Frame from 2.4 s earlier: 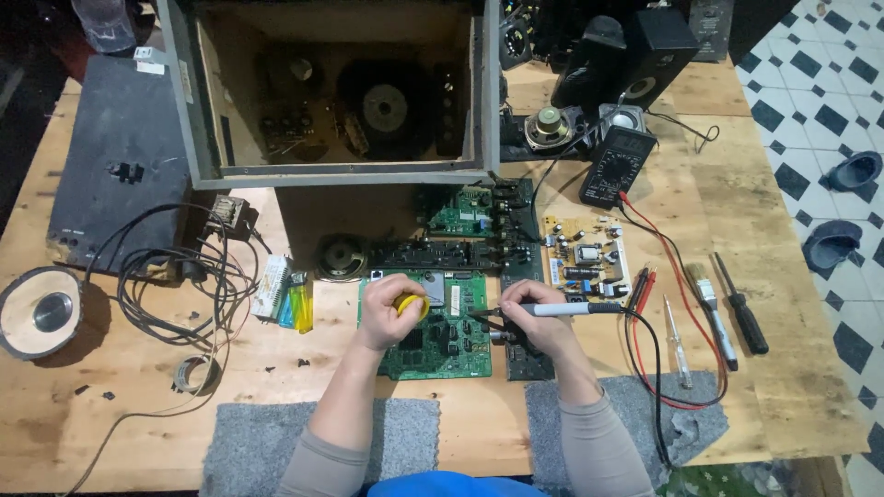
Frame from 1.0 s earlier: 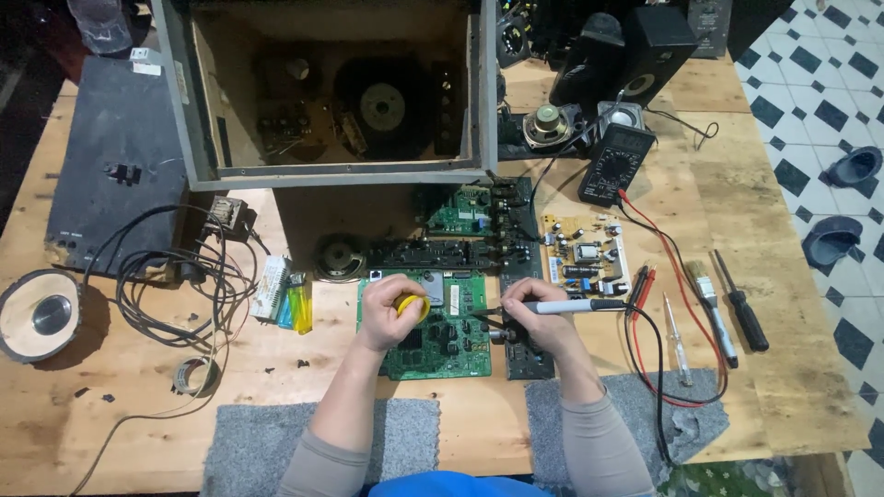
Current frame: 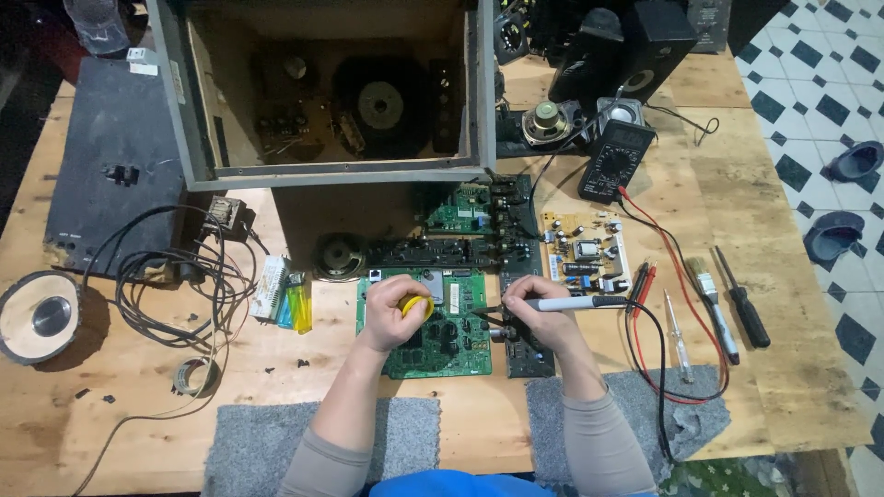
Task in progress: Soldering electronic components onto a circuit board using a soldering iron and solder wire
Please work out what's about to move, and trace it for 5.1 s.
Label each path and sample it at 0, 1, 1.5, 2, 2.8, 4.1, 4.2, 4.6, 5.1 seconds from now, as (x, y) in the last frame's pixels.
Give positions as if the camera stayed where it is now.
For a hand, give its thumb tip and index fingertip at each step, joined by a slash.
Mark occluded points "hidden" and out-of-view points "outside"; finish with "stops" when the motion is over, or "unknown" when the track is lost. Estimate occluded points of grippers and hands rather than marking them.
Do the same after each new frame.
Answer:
white-handled soldering iron: (551, 304) (555, 304) (562, 304) (557, 305) (564, 306) (520, 323) (516, 322) (510, 341) (520, 331)
yellow solder wire spool: (416, 306) (418, 307) (422, 309) (427, 311) (403, 302) (365, 310) stops
left hand: (426, 300)/(430, 298) (428, 301)/(431, 300) (431, 303)/(434, 301) (437, 305)/(441, 303) (411, 289)/(414, 286) (370, 300)/(373, 296) stops
right hand: (503, 299)/(512, 307) (506, 299)/(516, 309) (512, 297)/(521, 308) (509, 301)/(518, 309) (512, 294)/(518, 299) (477, 309)/(481, 304) (476, 309)/(481, 302) (459, 353)/(465, 353) (471, 339)/(474, 338)

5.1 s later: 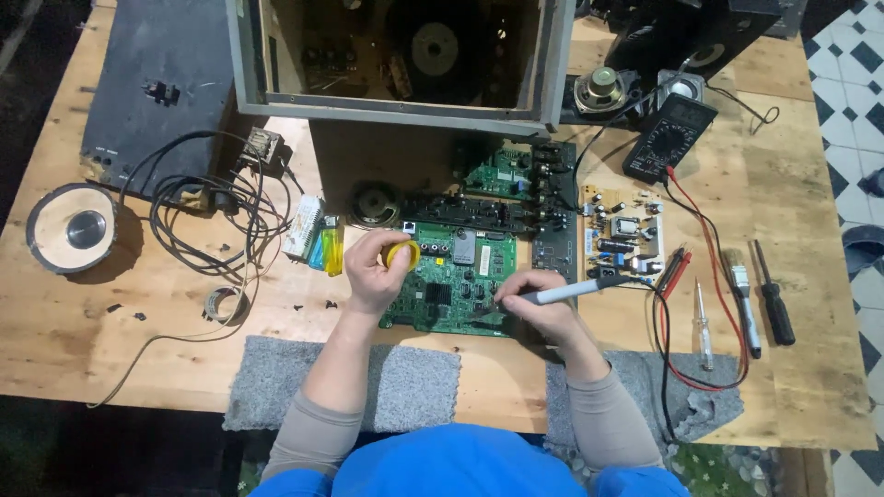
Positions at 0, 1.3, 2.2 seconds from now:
white-handled soldering iron: (551, 295) (542, 272) (533, 275)
right hand: (500, 298)/(503, 298) (493, 251)/(503, 248) (488, 253)/(496, 252)

